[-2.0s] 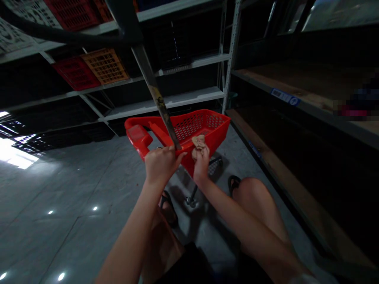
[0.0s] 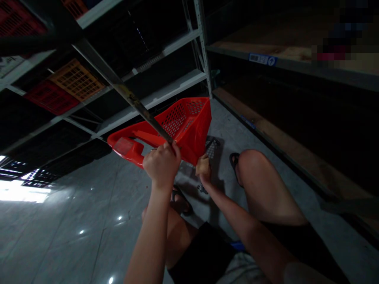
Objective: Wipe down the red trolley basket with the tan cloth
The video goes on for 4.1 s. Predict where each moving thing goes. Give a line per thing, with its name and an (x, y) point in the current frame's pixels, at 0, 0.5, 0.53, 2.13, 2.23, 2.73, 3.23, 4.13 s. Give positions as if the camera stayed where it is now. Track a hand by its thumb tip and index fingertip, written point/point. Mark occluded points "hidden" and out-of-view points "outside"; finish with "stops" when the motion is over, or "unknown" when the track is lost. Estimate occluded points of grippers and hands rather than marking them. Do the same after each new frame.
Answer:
red shopping trolley: (175, 132) (161, 139) (159, 141) (164, 154) (166, 158) (169, 154) (169, 151) (175, 133)
tan cloth: (197, 150) (198, 154) (198, 154) (185, 82) (206, 123) (187, 167) (188, 152) (185, 121)
left hand: (172, 144)/(167, 151) (178, 151)/(178, 150) (178, 153)/(179, 150) (190, 152)/(193, 156) (199, 148)/(201, 149) (139, 158)/(145, 158) (139, 157)/(145, 162) (163, 130)/(164, 137)

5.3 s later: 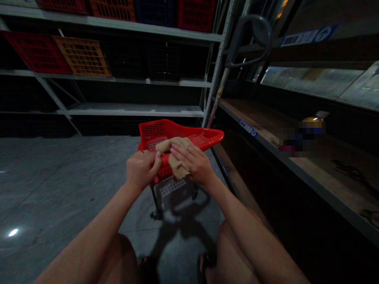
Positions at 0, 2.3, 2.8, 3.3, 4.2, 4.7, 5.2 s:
red shopping trolley: (173, 144) (177, 153) (173, 160) (172, 166) stops
tan cloth: (177, 155) hidden (216, 164) (234, 159) (240, 154) (202, 166) (239, 162)
left hand: (159, 154)/(157, 164) (192, 189)/(185, 176) (208, 189)/(193, 178) (187, 178)/(179, 169) (183, 176)/(180, 174) (182, 172)/(183, 171) (183, 175)/(180, 173)

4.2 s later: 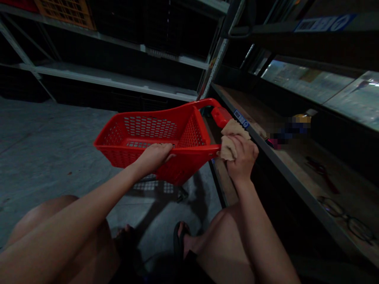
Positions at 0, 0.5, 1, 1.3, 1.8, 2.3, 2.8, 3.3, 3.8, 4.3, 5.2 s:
tan cloth: (232, 139) (192, 147) (229, 146) (185, 153) (195, 149) (211, 147) (189, 158) (185, 169) (220, 149) (197, 159) (238, 147)
left hand: (171, 155)/(168, 153) (171, 152)/(172, 151) (172, 155)/(168, 153) (171, 153)/(170, 151) (172, 152)/(168, 149) (174, 150)/(169, 147) (174, 151)/(170, 147) (176, 154)/(180, 140) (184, 153)/(190, 140) (185, 153)/(184, 147) (176, 153)/(170, 149)
right hand: (229, 149)/(228, 136) (184, 159)/(177, 148) (231, 147)/(230, 140) (186, 155)/(181, 147) (194, 149)/(190, 144) (204, 154)/(200, 149) (198, 161)/(196, 158) (182, 168)/(178, 163) (217, 150)/(223, 143) (206, 158)/(204, 152) (243, 151)/(244, 140)

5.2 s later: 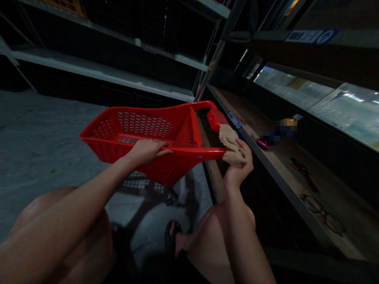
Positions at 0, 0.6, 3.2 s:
red shopping trolley: (151, 142) (158, 137) (180, 138)
left hand: (170, 150)/(164, 147) (169, 151)/(169, 145) (168, 160)/(164, 161)

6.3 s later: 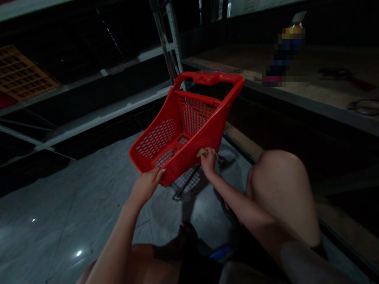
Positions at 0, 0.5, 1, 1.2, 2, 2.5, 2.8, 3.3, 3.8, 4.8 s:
red shopping trolley: (182, 132) (164, 136) (148, 141) (145, 142) (138, 145) (136, 144) (135, 144) (135, 142) (134, 138) (141, 137)
tan cloth: (203, 152) (178, 164) (156, 150) (175, 166) (172, 154) (164, 157) (175, 186) (182, 169) (177, 157) (186, 155)
left hand: (163, 171)/(161, 179) (148, 175)/(147, 178) (151, 176)/(153, 176) (154, 174)/(157, 175) (160, 170)/(162, 167) (154, 189)/(157, 188) (158, 184)/(158, 191) (150, 184)/(150, 185) (144, 180)/(139, 186) (166, 173)/(167, 171)
right hand: (202, 155)/(202, 152) (170, 175)/(169, 167) (158, 147)/(158, 142) (165, 174)/(166, 164) (170, 163)/(169, 157) (163, 169)/(159, 167) (171, 191)/(169, 185) (177, 182)/(174, 182) (165, 171)/(160, 171) (181, 166)/(179, 164)

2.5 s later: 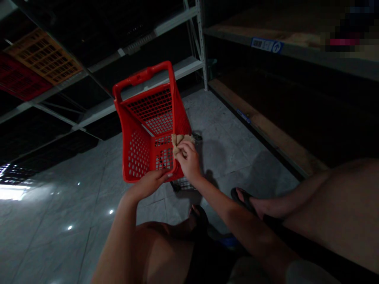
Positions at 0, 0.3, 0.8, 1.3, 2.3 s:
red shopping trolley: (153, 128) (152, 127) (152, 126) (150, 122) (157, 121)
tan cloth: (181, 143) (190, 173) (198, 157) (195, 144) (204, 142)
left hand: (170, 174)/(172, 173) (174, 170)/(173, 176) (166, 169)/(166, 169) (160, 165)/(155, 169) (182, 159)/(183, 158)
right hand: (180, 155)/(175, 153) (185, 178)/(184, 171) (192, 169)/(190, 169) (181, 158)/(176, 157) (198, 154)/(196, 152)

